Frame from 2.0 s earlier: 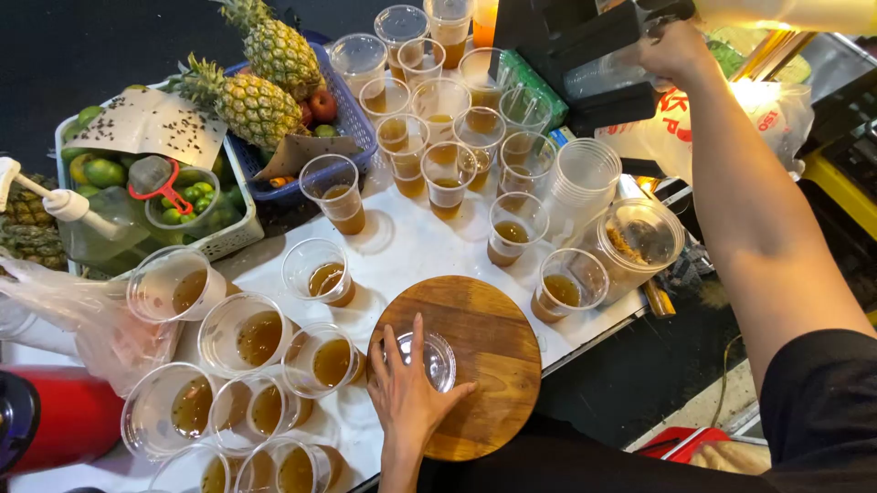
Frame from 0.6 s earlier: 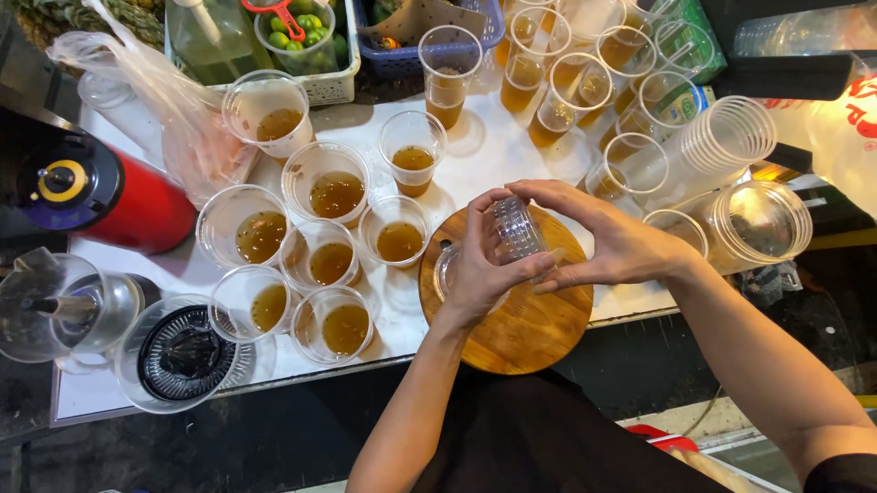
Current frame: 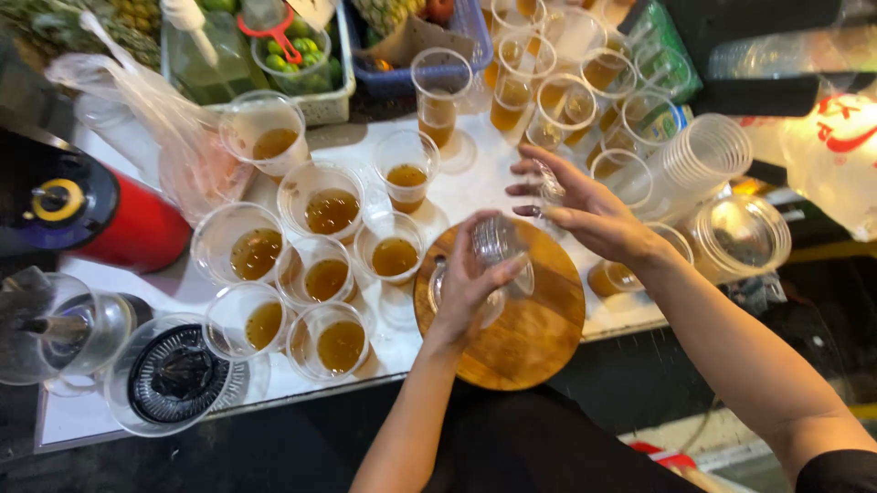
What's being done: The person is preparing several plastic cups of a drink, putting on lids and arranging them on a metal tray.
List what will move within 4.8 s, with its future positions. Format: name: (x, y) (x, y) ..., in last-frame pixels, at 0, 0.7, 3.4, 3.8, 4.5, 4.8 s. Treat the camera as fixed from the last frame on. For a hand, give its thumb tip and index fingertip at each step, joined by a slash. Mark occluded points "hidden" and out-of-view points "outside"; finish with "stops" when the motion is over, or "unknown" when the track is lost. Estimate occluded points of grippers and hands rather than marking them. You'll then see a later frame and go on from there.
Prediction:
stack of small clear lids: (499, 244) (460, 276) hidden (489, 243) (460, 288) (462, 292)
small plastic cup of tea: (440, 96) (432, 91) outside stops
small clear plastic lid: (545, 188) (429, 55) outside stops
left hand: (515, 268)/(494, 213) (465, 284)/(445, 239) unknown
right hand: (555, 216)/(522, 150) (407, 75)/(405, 37) outside (523, 272)/(443, 211) (399, 197)/(363, 144) (385, 187)/(355, 158)

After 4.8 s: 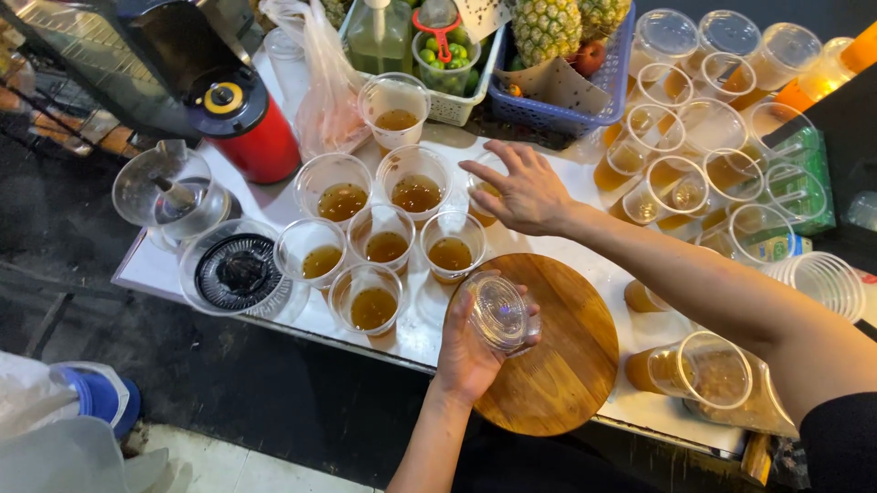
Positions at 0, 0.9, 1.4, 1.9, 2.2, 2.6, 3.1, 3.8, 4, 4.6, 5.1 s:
stack of small clear lids: (499, 314) (528, 292) (503, 295) (580, 250) (540, 280) (482, 313) (450, 341) (462, 332) (480, 322) (513, 294) (503, 286)
small plastic cup of tea: (488, 189) outside outside hidden hidden hidden hidden outside stops
small plastic cup of tea: (451, 248) (451, 248) (451, 248) (451, 248) (451, 248) (451, 248) (442, 237) (509, 182) (514, 181) outside outside
small clear plastic lid: (496, 167) outside outside hidden hidden hidden hidden hidden hidden outside outside
small clear plastic lid: hidden hidden hidden hidden hidden (469, 246) (407, 237) (507, 164) (522, 159) outside outside
left hand: (463, 295)/(495, 276) (497, 275)/(533, 256) (482, 276)/(508, 266) (548, 234)/(557, 213) (509, 264)/(535, 245) (440, 296)/(477, 273) (416, 319)/(449, 296) (432, 314)/(464, 287) (448, 305)/(481, 281) (482, 278)/(511, 256) (475, 276)/(501, 251)
right hand: (475, 197)/(463, 162) outside outside outside (575, 318)/(520, 232) (492, 301)/(463, 214) (424, 263)/(418, 203) (495, 172)/(504, 136) (497, 177)/(511, 140) outside outside

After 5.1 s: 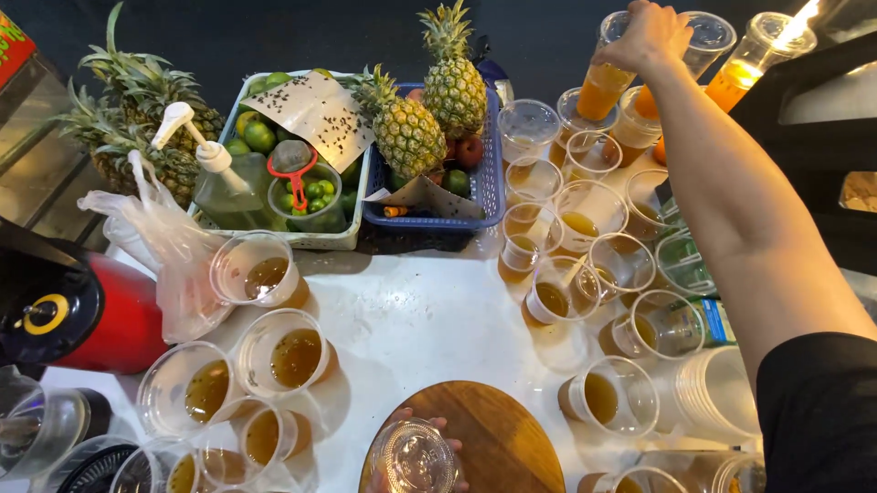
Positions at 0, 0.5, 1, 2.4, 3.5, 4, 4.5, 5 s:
stack of small clear lids: (412, 460) (424, 450) outside outside hidden hidden hidden outside
small plastic cup of tea: (607, 71) (589, 83) hidden hidden (628, 162) (628, 162) (628, 162) hidden
small plastic cup of tea: outside outside outside outside (308, 490) (320, 463) (314, 474) (320, 457)
small clear plastic lid: (621, 29) (600, 40) hidden hidden (654, 127) (654, 127) (654, 127) hidden
small clear plastic lid: hidden hidden hidden outside outside outside outside (286, 491)
left hand: (374, 464)/(408, 409) (396, 439)/(425, 397) (323, 480)/(369, 426) outside unknown
right hand: (598, 57)/(631, 9) (573, 67)/(613, 11) outside/(306, 485) outside outside outside/(268, 469) outside outside/(244, 483)

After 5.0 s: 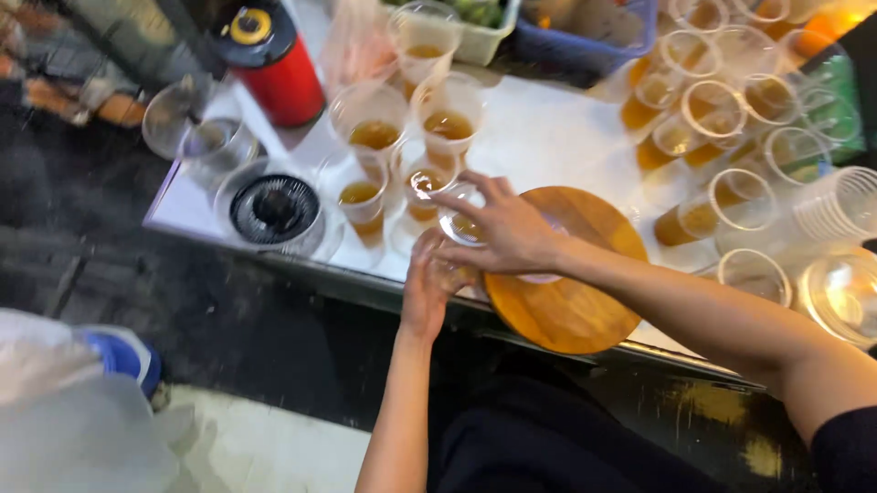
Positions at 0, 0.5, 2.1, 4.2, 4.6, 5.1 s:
stack of small clear lids: (449, 263) (448, 267) (443, 272) (500, 272) (509, 278) (509, 278)
small plastic cup of tea: (466, 222) (462, 233) (440, 240) outside outside outside
plastic cup of tea with spoon: (670, 75) (670, 75) (670, 75) (670, 75) (664, 103) (578, 103)
left hand: (421, 252)/(435, 229) (424, 253)/(434, 230) (432, 257)/(435, 235) (473, 261)/(488, 233) (492, 260)/(498, 236) (492, 268)/(499, 238)
right hand: (448, 258)/(433, 202) (458, 271)/(436, 200) (441, 243)/(431, 208) outside (684, 58)/(699, 61) (601, 89)/(607, 88)

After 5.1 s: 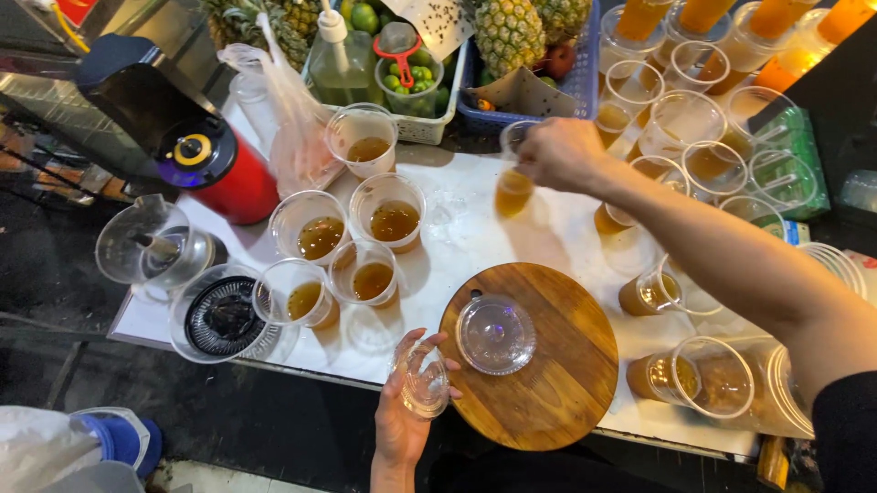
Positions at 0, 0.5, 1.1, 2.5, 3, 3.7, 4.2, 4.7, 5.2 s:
stack of small clear lids: (422, 379) (415, 392) (431, 372) (424, 372) (428, 369) (445, 368) (434, 381) (409, 386) (420, 375)
stack of large clear lids: (495, 334) (495, 334) (495, 334) (495, 334) (495, 334) (495, 334) (495, 334) (495, 334) (446, 298)
plastic cup of tea with spoon: (518, 171) (430, 139) stops
small plastic cup of tea: (623, 99) (623, 99) (618, 91) (487, 138) stops
small plastic cup of tea: (695, 70) (695, 70) (695, 70) (695, 70) (683, 72) (656, 66) (553, 160) (545, 158) (545, 158)
left hand: (396, 375)/(421, 330) (385, 387)/(408, 337) (404, 364)/(428, 323) (401, 365)/(422, 321) (404, 357)/(427, 318) (420, 356)/(446, 317) (409, 372)/(427, 331) (378, 366)/(403, 337) (375, 349)/(397, 314)
right hand: (527, 166)/(534, 164) (438, 141)/(446, 135) (628, 87)/(644, 81) (552, 97)/(570, 102) (662, 80)/(696, 72) (681, 42)/(689, 34) (547, 165)/(553, 162) (477, 332)/(458, 273) (456, 324)/(452, 278)

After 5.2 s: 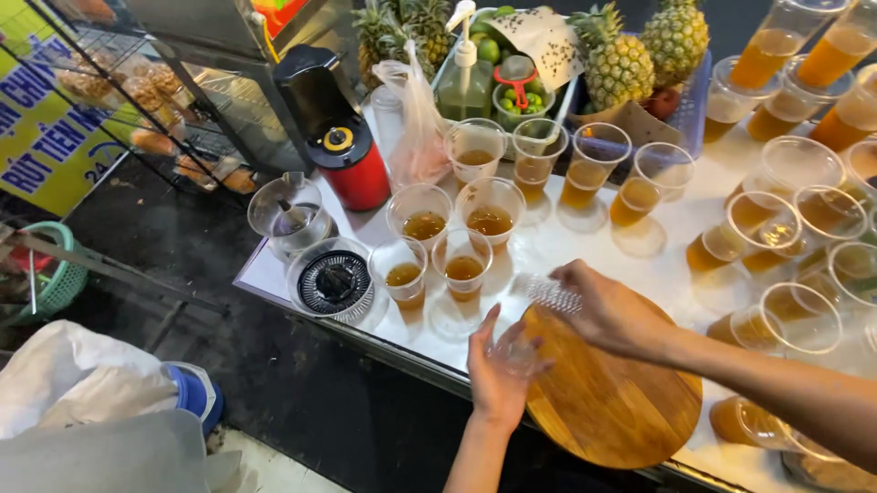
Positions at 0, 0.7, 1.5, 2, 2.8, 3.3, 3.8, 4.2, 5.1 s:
stack of small clear lids: (513, 359) (552, 309) hidden hidden hidden hidden hidden hidden hidden
stack of large clear lids: (548, 293) (575, 336) (554, 345) (548, 350) (546, 351) (561, 336) (619, 294) (617, 291) (605, 307)
large plastic cup of tea: (791, 171) (791, 171) (793, 182) (769, 176) (755, 168) (746, 167) stops
large clear plastic lid: hidden hidden (819, 164) (791, 156) (777, 149) (763, 151) stops
left hand: (478, 326)/(497, 303) (573, 326)/(552, 276) (547, 323)/(558, 298) (543, 325)/(552, 301) (542, 326)/(551, 301) (561, 308)/(572, 284) (632, 273)/(620, 248) (608, 271)/(635, 259) (609, 278)/(616, 251)
right hand: (555, 317)/(557, 276) (578, 397)/(562, 275) (762, 192)/(818, 125) (752, 190)/(768, 124) (731, 139)/(755, 117) (715, 170)/(757, 111) (672, 336)/(624, 233) (673, 317)/(633, 227) (765, 200)/(786, 117)

